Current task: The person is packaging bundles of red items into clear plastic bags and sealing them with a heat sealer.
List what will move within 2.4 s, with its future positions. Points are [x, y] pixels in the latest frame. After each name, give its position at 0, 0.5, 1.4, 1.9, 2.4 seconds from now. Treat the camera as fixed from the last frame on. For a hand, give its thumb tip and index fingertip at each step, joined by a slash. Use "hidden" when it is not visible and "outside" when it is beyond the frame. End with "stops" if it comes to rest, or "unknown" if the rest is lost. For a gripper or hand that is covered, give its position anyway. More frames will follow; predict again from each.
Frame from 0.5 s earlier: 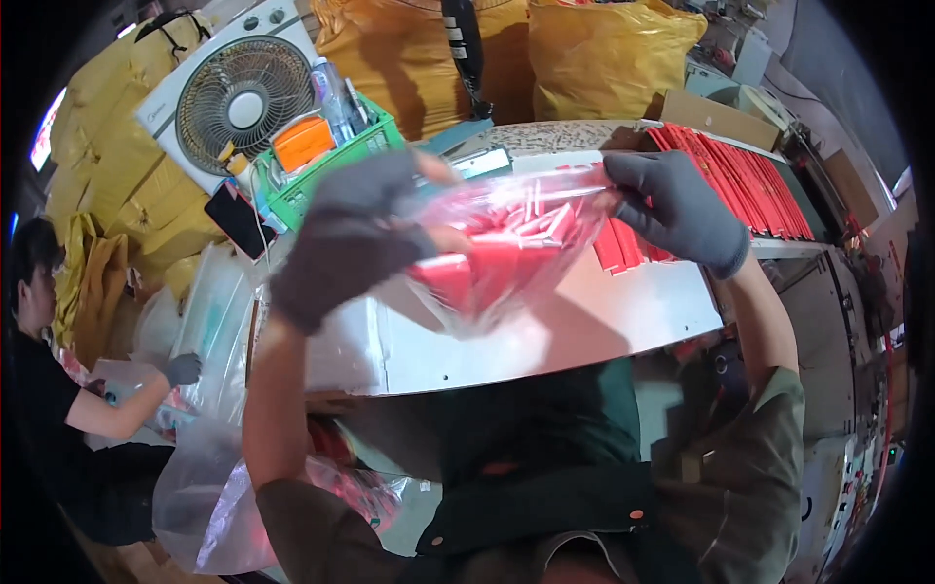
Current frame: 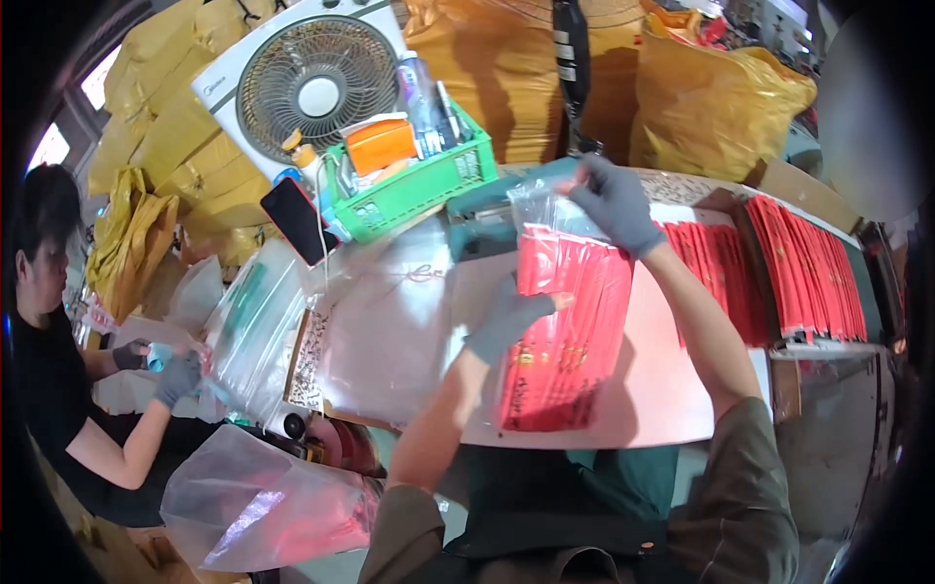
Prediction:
clear plastic bag of red packets: [564, 324] [553, 287] [495, 328] stops
left hand: [572, 303]/[563, 273] [537, 239]/[533, 229] [592, 313]/[570, 268] [642, 302]/[633, 276] [641, 290]/[636, 267]
right hand: [567, 197]/[588, 174] [583, 168]/[595, 167] [695, 242]/[713, 215] [833, 284]/[849, 280] [845, 283]/[842, 269]

